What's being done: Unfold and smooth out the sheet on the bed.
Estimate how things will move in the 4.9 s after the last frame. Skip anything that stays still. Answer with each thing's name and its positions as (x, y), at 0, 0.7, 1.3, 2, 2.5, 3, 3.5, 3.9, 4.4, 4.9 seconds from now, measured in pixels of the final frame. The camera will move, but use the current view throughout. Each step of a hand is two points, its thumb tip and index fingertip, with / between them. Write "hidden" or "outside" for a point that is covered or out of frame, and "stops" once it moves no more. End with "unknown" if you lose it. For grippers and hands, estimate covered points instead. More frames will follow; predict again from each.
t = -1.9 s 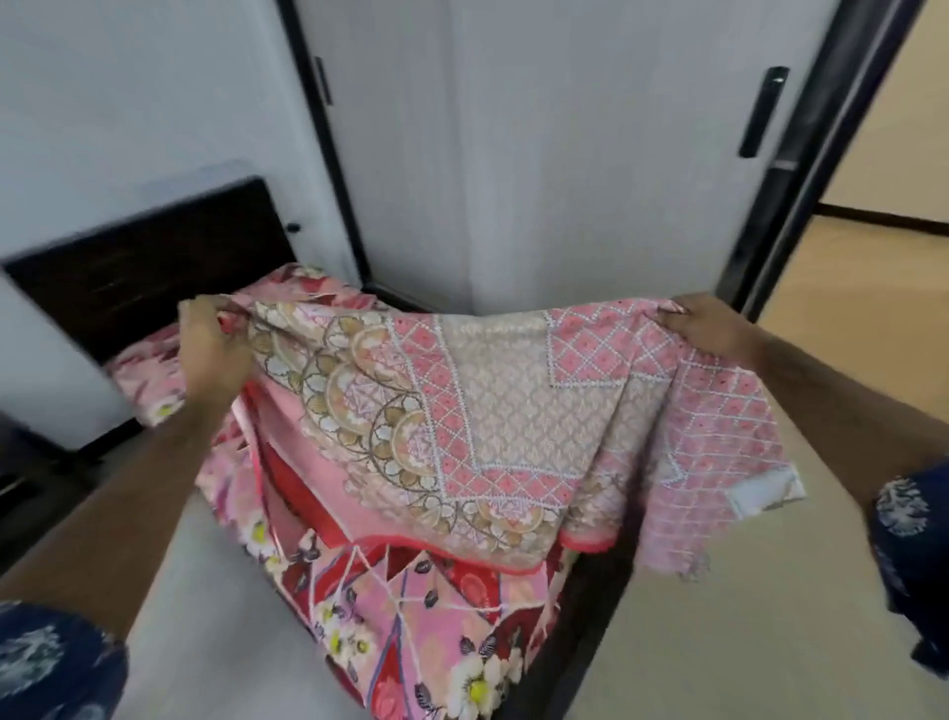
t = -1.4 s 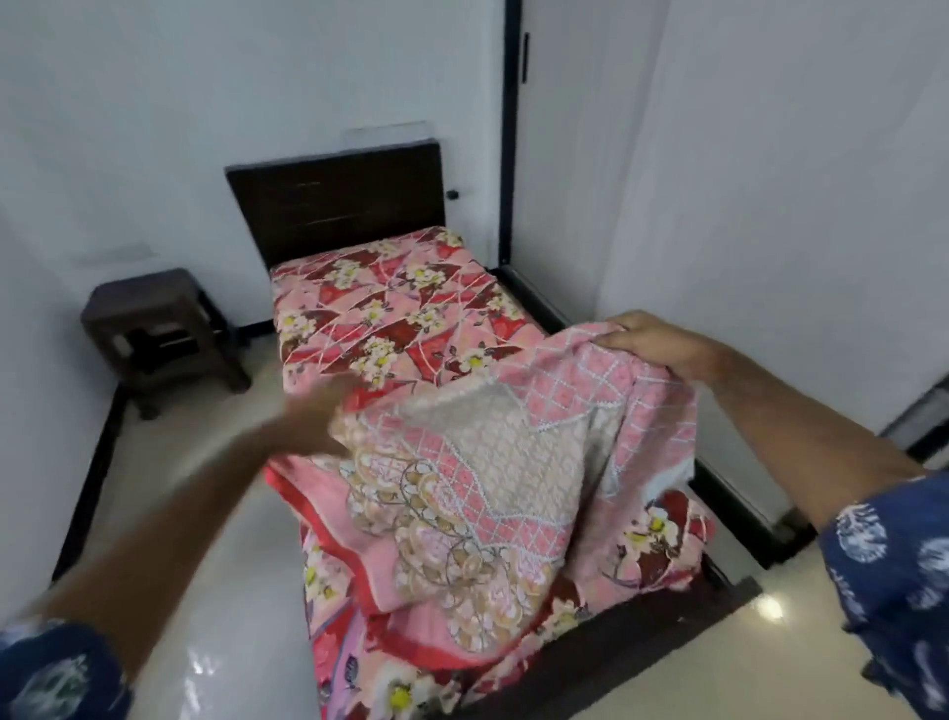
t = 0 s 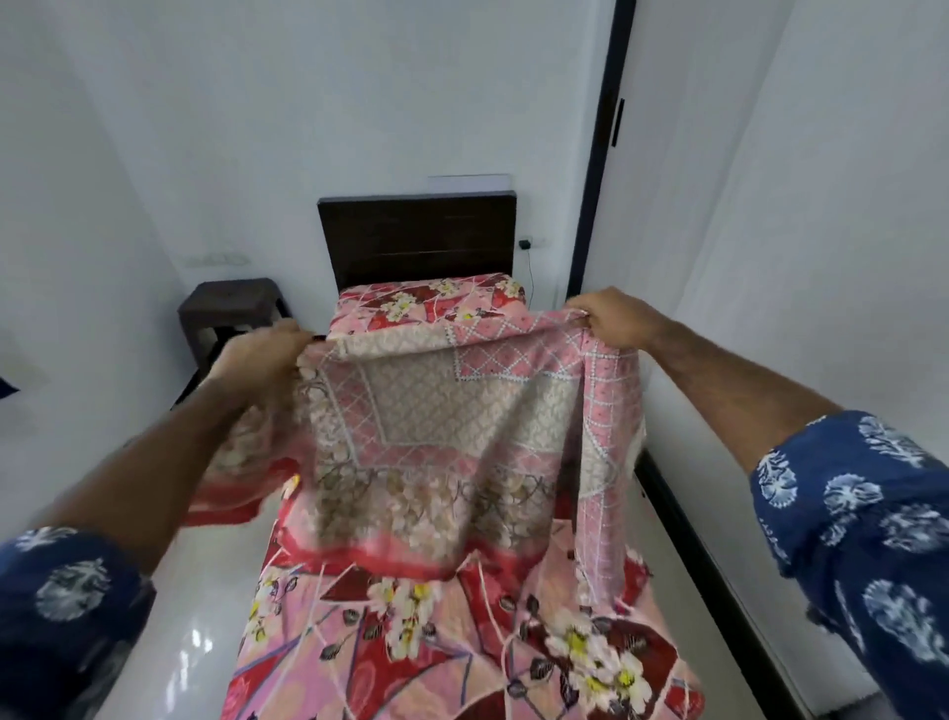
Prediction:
pink and beige patterned sheet: (460, 408) (463, 521) (456, 577) (460, 586) (460, 580) (461, 579) (462, 581) (459, 581) (472, 589) outside
left hand: (299, 373)/(309, 348) (321, 642)/(318, 596) (384, 583)/(393, 559) (404, 520)/(397, 484) (404, 511)/(397, 489) (404, 520)/(389, 506) (378, 551)/(375, 538) (375, 555)/(364, 555) (340, 552)/(354, 537) outside/(37, 568)
right hand: (577, 326)/(563, 331) (592, 576)/(587, 572) (509, 556)/(499, 538) (490, 496)/(486, 463) (495, 497)/(492, 478) (505, 494)/(501, 483) (535, 524)/(530, 508) (529, 511)/(533, 509) (580, 497)/(563, 496) (897, 478)/(852, 500)

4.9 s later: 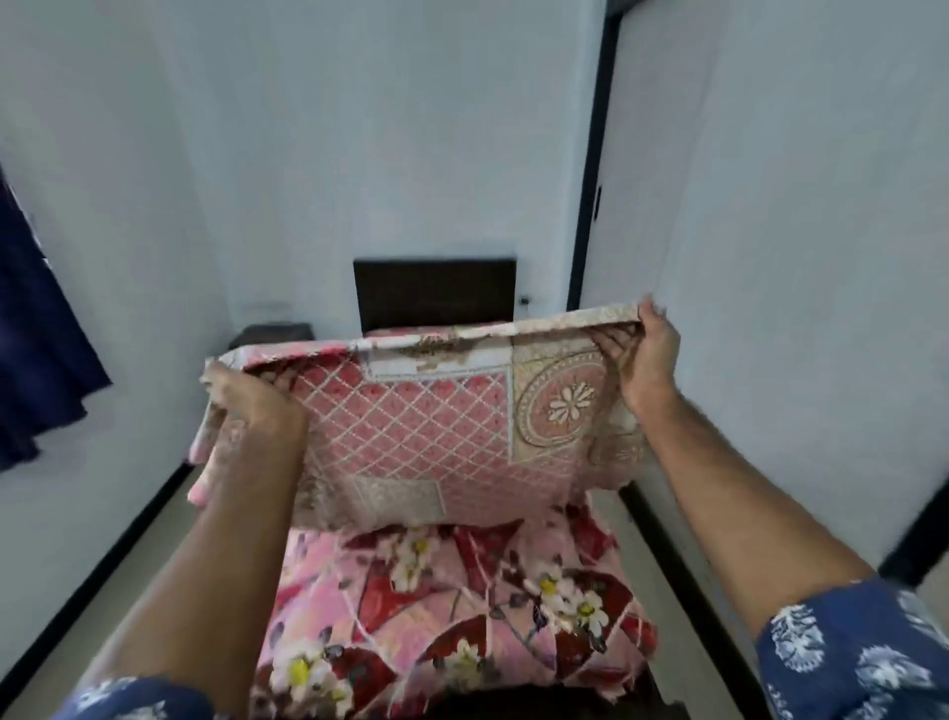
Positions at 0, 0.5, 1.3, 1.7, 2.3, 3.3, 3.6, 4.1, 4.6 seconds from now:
pink and beige patterned sheet: (452, 460) (591, 29) (701, 305) (517, 464) (422, 494) (459, 525) (456, 527) (463, 516) (476, 513)
right hand: (639, 298)/(624, 311) outside outside (696, 242)/(683, 280) (484, 410)/(488, 407) (603, 544)/(593, 541) (608, 536)/(598, 538) (548, 491)/(556, 503) (538, 493)/(543, 499)

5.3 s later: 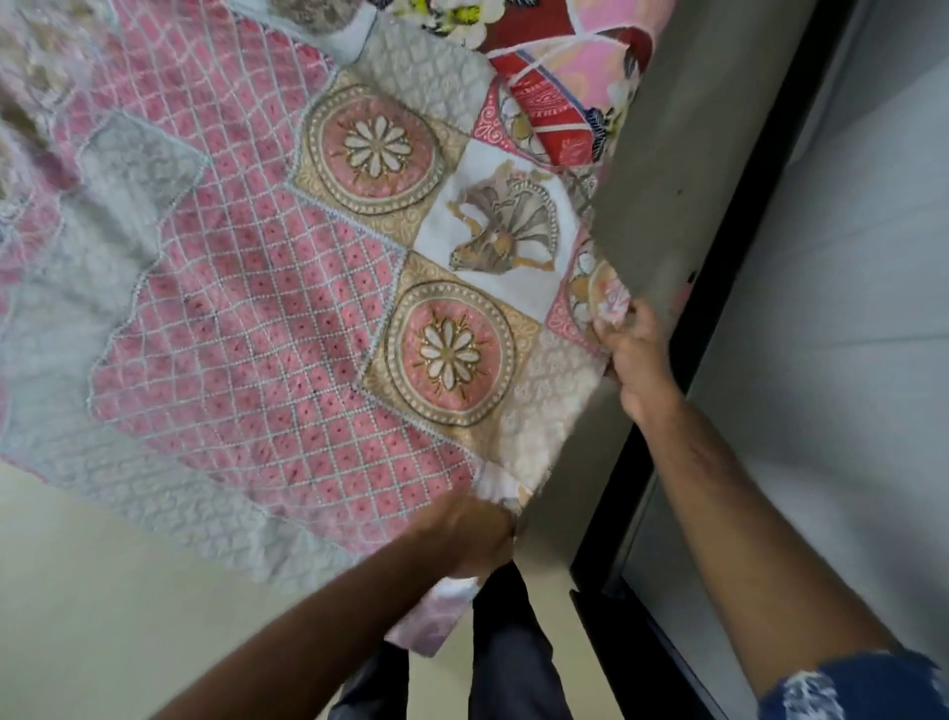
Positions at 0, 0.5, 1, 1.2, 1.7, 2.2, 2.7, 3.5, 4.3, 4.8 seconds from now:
pink and beige patterned sheet: (237, 275) (226, 275) (227, 269) (228, 271) (224, 277) (228, 271) (225, 269) (225, 253) (241, 315) (234, 330)
left hand: (503, 535)/(488, 528) (469, 332)/(450, 259) (471, 342)/(453, 236) (473, 342)/(452, 239) (479, 334)/(455, 236) (484, 340)/(472, 283) (496, 361)/(516, 317) (435, 463)/(451, 413) (304, 610)/(322, 580) (295, 624)/(304, 636)
right hand: (589, 321)/(600, 303) (596, 208)/(588, 223) (639, 213)/(640, 212) (635, 148)/(611, 178) (652, 156)/(651, 171) (597, 226)/(581, 271) (565, 292)/(564, 290) (480, 461)/(483, 469) (386, 660)/(394, 654) (389, 685)/(404, 657)

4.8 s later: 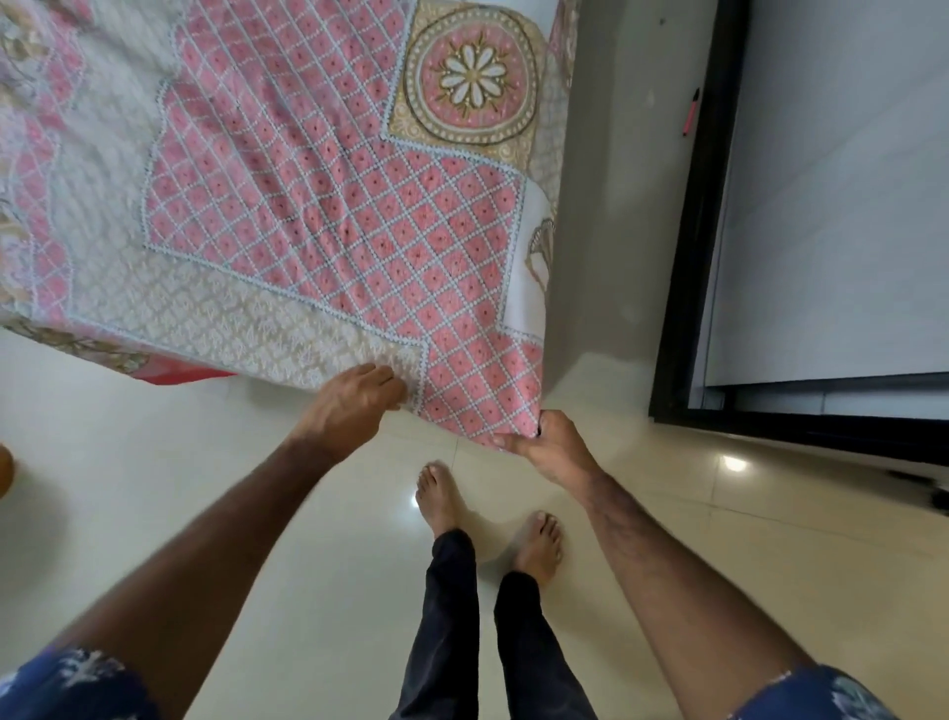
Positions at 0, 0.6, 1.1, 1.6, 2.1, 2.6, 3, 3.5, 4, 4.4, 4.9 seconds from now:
pink and beige patterned sheet: (259, 141) (243, 102) (232, 90) (232, 90) (232, 90) (232, 90) (232, 90) (180, 53) (169, 49) (77, 23) (77, 23)
left hand: (379, 403)/(391, 403) (393, 425)/(406, 415) (401, 220)/(397, 155) (410, 205)/(372, 133) (296, 172)/(286, 129) (56, 237)/(44, 176) outside outside outside outside outside
right hand: (489, 438)/(497, 423) (517, 452)/(528, 457) (500, 193)/(526, 156) (442, 155)/(479, 87) (320, 52)/outside (155, 209)/(150, 161) (5, 179)/(46, 118) (2, 160)/(61, 122) (44, 192)/(75, 132) outside outside

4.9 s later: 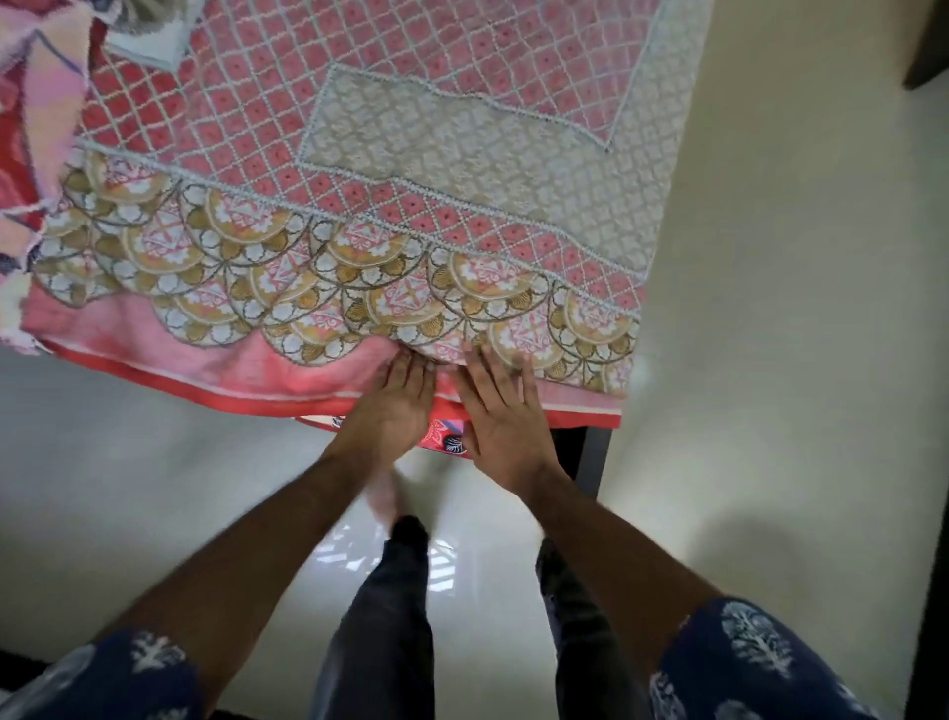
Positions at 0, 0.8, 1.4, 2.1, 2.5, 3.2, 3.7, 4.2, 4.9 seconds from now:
pink and beige patterned sheet: (415, 126) (410, 150) (475, 172) (468, 172) (451, 161) (352, 139) (356, 117) (345, 108) (292, 80)
left hand: (410, 408)/(414, 371) (447, 449)/(445, 443) (449, 449)/(455, 453) (430, 489)/(449, 494) (329, 459)/(370, 426) (136, 367)/(168, 344) (104, 384)/(117, 372) (61, 296)/(32, 264) (28, 239)/(17, 254)
right hand: (468, 423)/(463, 366) (523, 515)/(517, 444) (577, 508)/(581, 496) (597, 572)/(591, 561) (437, 489)/(440, 466) (253, 417)/(263, 377) (238, 426)/(219, 378) (177, 380)/(166, 354) (59, 160)/(122, 172)

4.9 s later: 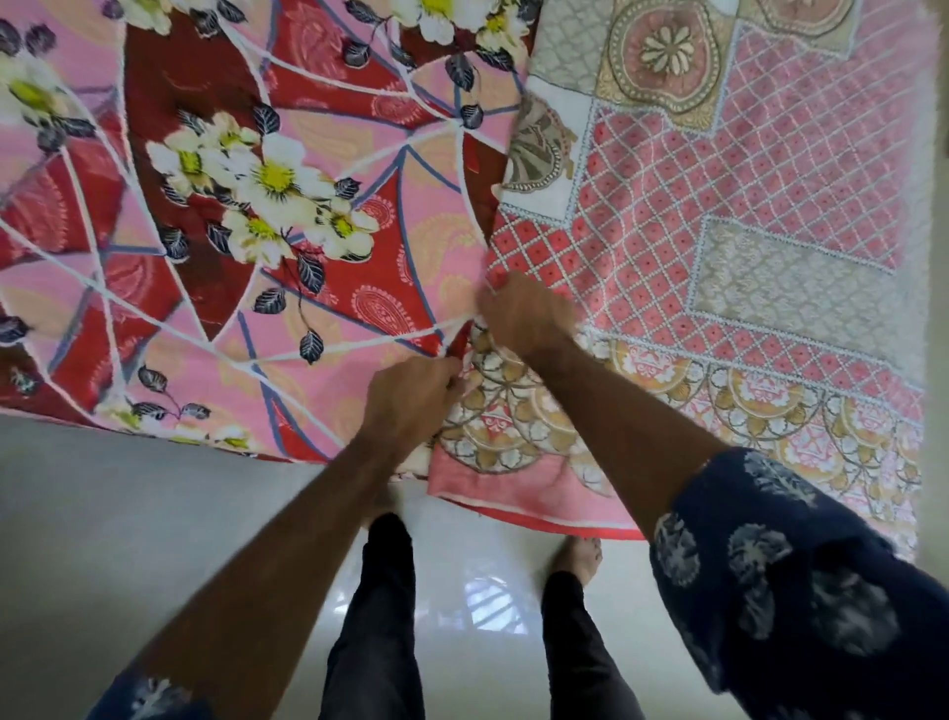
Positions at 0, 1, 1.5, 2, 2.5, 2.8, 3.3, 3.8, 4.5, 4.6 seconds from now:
pink and beige patterned sheet: (749, 215) (748, 224) (737, 227) (742, 235) (744, 243) stops
left hand: (470, 373)/(449, 388) (508, 112)/(508, 94) (549, 39)/(555, 2) (524, 22)/outside (524, 6)/outside (577, 61)/(613, 11) (578, 84)/(600, 45) (558, 276)/(604, 249) (517, 380)/(538, 382) (576, 366)/(607, 365)
right hand: (477, 286)/(508, 288) (488, 201)/(507, 156) (517, 138)/(543, 82) (639, 52)/(677, 21) (498, 71)/(518, 34) (557, 115)/(554, 88) (545, 177)/(571, 133) (551, 322)/(548, 299) (458, 466)/(481, 412) (445, 482)/(462, 428)

